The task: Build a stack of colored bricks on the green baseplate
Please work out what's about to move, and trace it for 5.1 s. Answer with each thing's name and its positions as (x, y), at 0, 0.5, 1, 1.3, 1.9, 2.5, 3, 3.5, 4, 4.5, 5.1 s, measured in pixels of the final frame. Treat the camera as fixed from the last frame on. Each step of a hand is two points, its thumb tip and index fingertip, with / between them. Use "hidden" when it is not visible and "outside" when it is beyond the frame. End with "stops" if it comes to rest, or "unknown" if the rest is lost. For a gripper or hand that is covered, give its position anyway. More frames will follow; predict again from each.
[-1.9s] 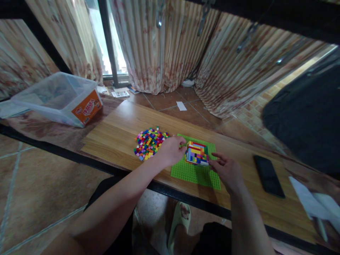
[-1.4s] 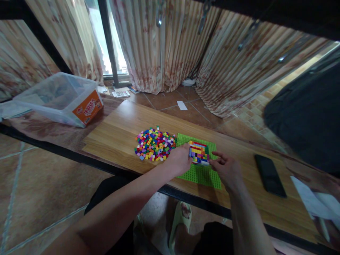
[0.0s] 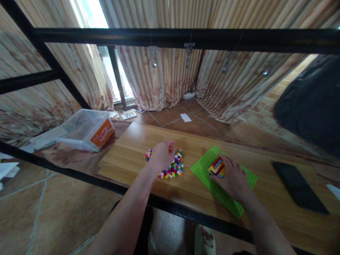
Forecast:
green baseplate with brick stack: (224, 179) (214, 176) (209, 176) stops
long yellow brick: hidden hidden hidden hidden (203, 162) (211, 161) (207, 161) (206, 162) stops
left hand: (174, 150)/(177, 147) (159, 161)/(157, 160) (156, 156)/(159, 157) (178, 154)/(181, 155) (202, 163)/(203, 159) (195, 163)/(199, 154) (200, 172)/(197, 155) (200, 178)/(200, 155) (199, 172)/(197, 153) stops
right hand: (213, 173)/(219, 155) (217, 184)/(205, 159) (202, 181)/(203, 155) (212, 164)/(214, 150) (202, 165)/(200, 156) (212, 165)/(205, 155) (212, 162)/(204, 153) (210, 163)/(203, 153) (210, 161)/(204, 148) (207, 161)/(200, 149) (206, 161)/(198, 149)

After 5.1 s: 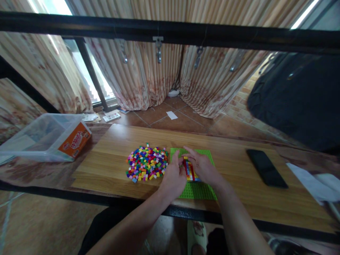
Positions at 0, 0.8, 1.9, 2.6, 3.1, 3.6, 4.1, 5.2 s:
left hand: (183, 167)/(180, 151) (184, 169)/(184, 151) (148, 140)/(142, 131) (148, 144)/(147, 136) (147, 149)/(150, 142) (147, 149)/(149, 143) (153, 150)/(154, 146) (175, 156)/(175, 156)
right hand: (189, 158)/(181, 146) (193, 152)/(190, 151) (165, 156)/(161, 151) (165, 162)/(159, 161) (164, 160)/(159, 158) (168, 178)/(166, 177) (166, 174)/(162, 169) (175, 157)/(172, 155)

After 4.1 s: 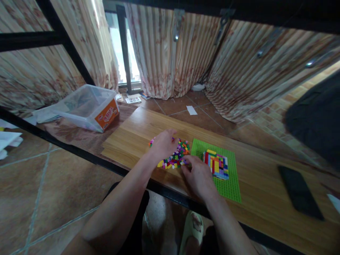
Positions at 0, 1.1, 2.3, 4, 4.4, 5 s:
small white brick: hidden hidden (200, 162) (199, 157) (205, 151) (210, 152)
left hand: (178, 139)/(178, 135) (204, 150)/(203, 150) (201, 158)/(205, 154) (199, 155)/(204, 155) (205, 151)/(206, 152) (213, 154)/(212, 153)
right hand: (185, 165)/(181, 160) (202, 151)/(198, 149) (222, 154)/(216, 154) (216, 153)/(212, 153) (226, 151)/(221, 151) (211, 153)/(207, 155)

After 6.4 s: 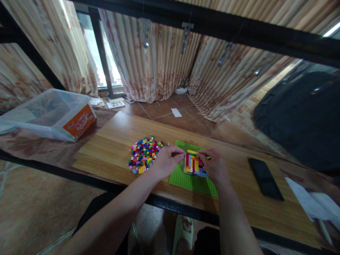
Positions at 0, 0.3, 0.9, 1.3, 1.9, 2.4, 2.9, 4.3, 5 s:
small lilac brick: (185, 154) (184, 153) (176, 146) (175, 146) (188, 150) (201, 153) (200, 154) hidden hidden
left hand: (184, 157)/(187, 156) (184, 157)/(187, 157) (178, 148)/(180, 148) (176, 148)/(178, 147) (183, 154)/(185, 155) (184, 160)/(186, 162) (186, 164)/(188, 161) (168, 143)/(172, 142) (168, 142)/(171, 143)
right hand: (199, 153)/(197, 154) (199, 153)/(196, 155) (205, 151)/(203, 149) (194, 151)/(190, 150) (191, 150)/(188, 150) (204, 153)/(200, 153) (203, 154)/(198, 154) (194, 155)/(190, 153) (168, 172)/(167, 175)

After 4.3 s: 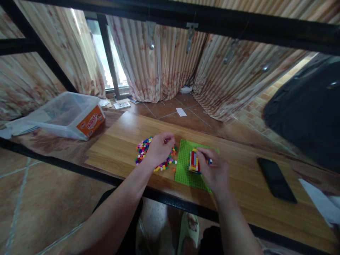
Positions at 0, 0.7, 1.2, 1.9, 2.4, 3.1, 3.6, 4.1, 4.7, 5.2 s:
small pink brick: hidden hidden hidden hidden hidden hidden hidden hidden (178, 155) (188, 151)
left hand: (173, 141)/(176, 141) (173, 140)/(176, 141) (174, 142)/(177, 142) (175, 142)/(178, 143) (175, 143)/(178, 144) (183, 154)/(186, 154) (182, 156)/(185, 156) (172, 160)/(177, 162) (176, 156)/(178, 159) (188, 154)/(192, 154)
right hand: (199, 153)/(195, 151) (173, 170)/(172, 173) (185, 155)/(183, 157) (213, 154)/(209, 153) (210, 154)/(207, 150) (209, 153)/(210, 146) (209, 153)/(211, 144) (215, 148)/(215, 144) (213, 147)/(211, 145) (190, 153)/(186, 153)

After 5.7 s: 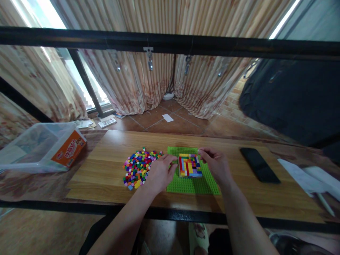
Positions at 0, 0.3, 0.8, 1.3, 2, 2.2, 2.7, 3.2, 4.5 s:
left hand: (175, 164)/(179, 161) (177, 170)/(180, 164) (178, 170)/(181, 164) (177, 170)/(181, 164) (150, 158)/(156, 156) (160, 162)/(164, 161) (165, 160)/(165, 159) (164, 161)/(167, 161) (173, 158)/(179, 157)
right hand: (198, 151)/(197, 152) (199, 155)/(198, 155) (196, 155)/(194, 156) (195, 156)/(193, 157) (203, 148)/(200, 150) (200, 150)/(196, 151) (197, 150)/(194, 152) (197, 150)/(194, 153) (175, 157)/(174, 155)

